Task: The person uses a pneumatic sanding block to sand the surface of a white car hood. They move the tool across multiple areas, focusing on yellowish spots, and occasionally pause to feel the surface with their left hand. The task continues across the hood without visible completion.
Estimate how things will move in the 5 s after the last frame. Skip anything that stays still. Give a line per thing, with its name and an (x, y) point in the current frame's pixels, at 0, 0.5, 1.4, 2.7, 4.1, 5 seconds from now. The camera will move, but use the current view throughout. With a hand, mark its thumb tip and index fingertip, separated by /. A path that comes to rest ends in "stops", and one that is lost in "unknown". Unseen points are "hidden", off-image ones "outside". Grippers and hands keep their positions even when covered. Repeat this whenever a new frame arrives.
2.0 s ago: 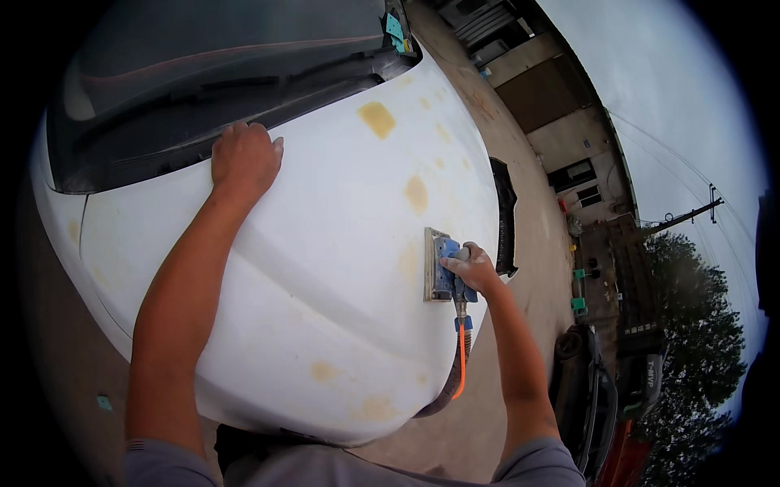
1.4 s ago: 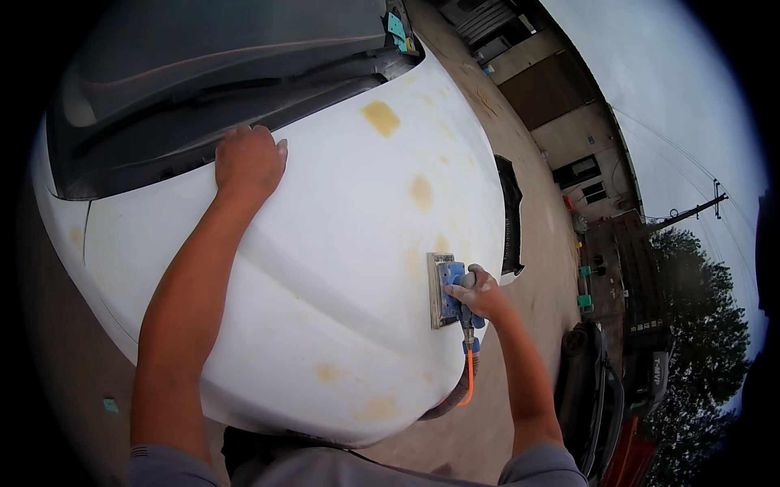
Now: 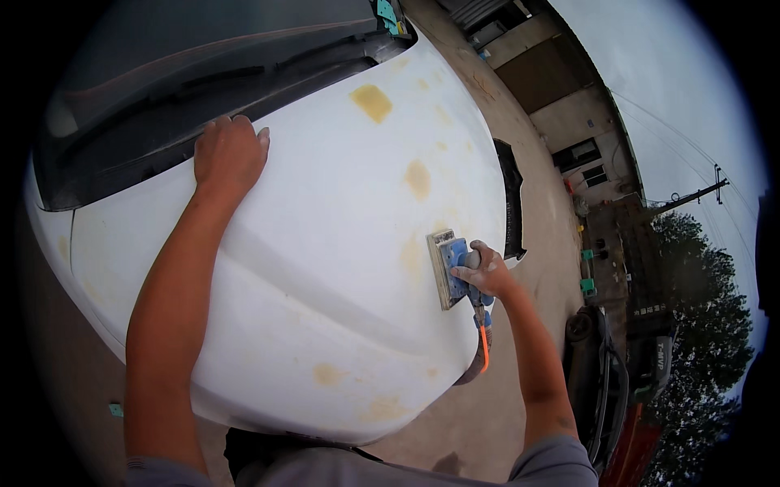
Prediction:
blue pneumatic sander with hoses: (451, 269) (457, 255) (456, 248) (447, 262) (446, 264) (442, 226)
right hand: (455, 265)/(475, 240) (456, 253)/(479, 235) (454, 249)/(476, 232) (448, 259)/(471, 243) (448, 260)/(469, 242) (440, 216)/(459, 209)

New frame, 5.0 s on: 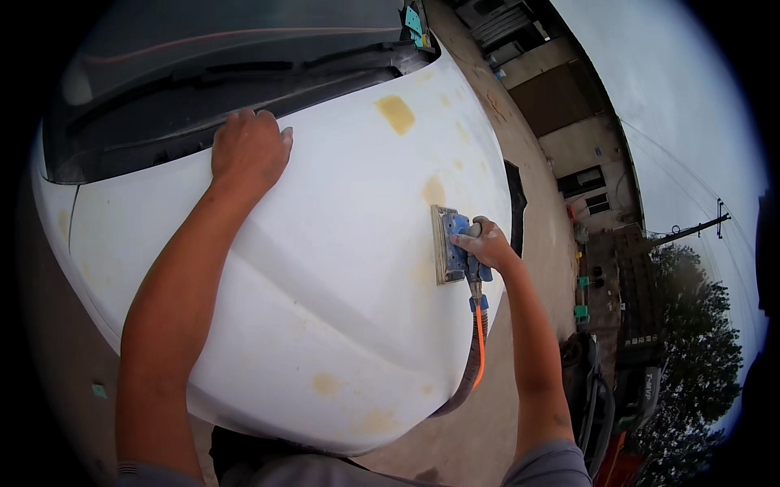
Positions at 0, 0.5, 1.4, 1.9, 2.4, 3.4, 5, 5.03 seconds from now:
blue pneumatic sander with hoses: (453, 246) (458, 227) (456, 217) (457, 204) (455, 205) (446, 216) stops
right hand: (454, 236)/(472, 230) (454, 219)/(471, 215) (453, 207)/(473, 205) (453, 193)/(467, 196) (447, 195)/(464, 196) (445, 210)/(463, 206) (443, 207)/(463, 203) (444, 201)/(463, 201)

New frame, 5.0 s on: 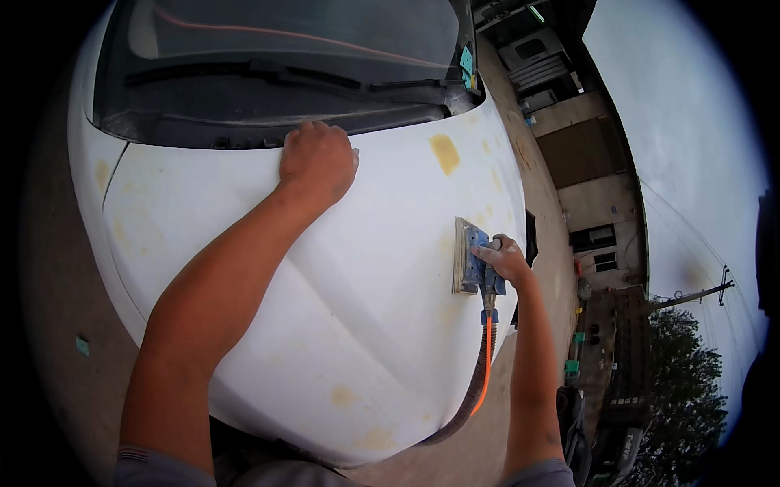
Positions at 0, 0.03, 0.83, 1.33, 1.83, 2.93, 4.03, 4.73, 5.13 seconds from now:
right hand: (473, 249)/(489, 248) (475, 243)/(490, 246) (478, 258)/(493, 255) (477, 249)/(491, 251) (479, 242)/(491, 241) (481, 260)/(497, 254) (472, 266)/(491, 255) (476, 246)/(491, 244) (479, 245)/(495, 242)

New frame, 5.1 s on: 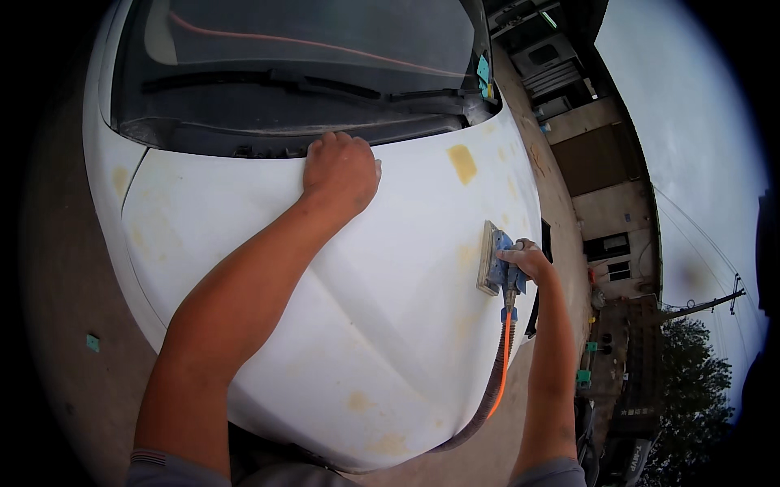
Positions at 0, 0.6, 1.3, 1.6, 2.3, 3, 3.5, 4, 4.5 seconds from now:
blue pneumatic sander with hoses: (497, 261) (490, 266) (489, 271) (488, 262) (473, 259) (455, 243) (444, 268) (450, 257) (448, 268)
left hand: (370, 164)/(350, 162) (371, 165)/(348, 161) (371, 165)/(348, 161) (368, 165)/(344, 159) (471, 295)/(455, 256) (459, 242)/(473, 215) (444, 265)/(460, 238) (448, 265)/(460, 230) (447, 274)/(454, 239)
right hand: (495, 255)/(511, 252) (489, 264)/(504, 254) (487, 270)/(505, 259) (487, 254)/(501, 254) (472, 213)/(460, 239) (434, 442)/(434, 441) (426, 472)/(427, 471) (452, 434)/(455, 427) (502, 351)/(503, 346)

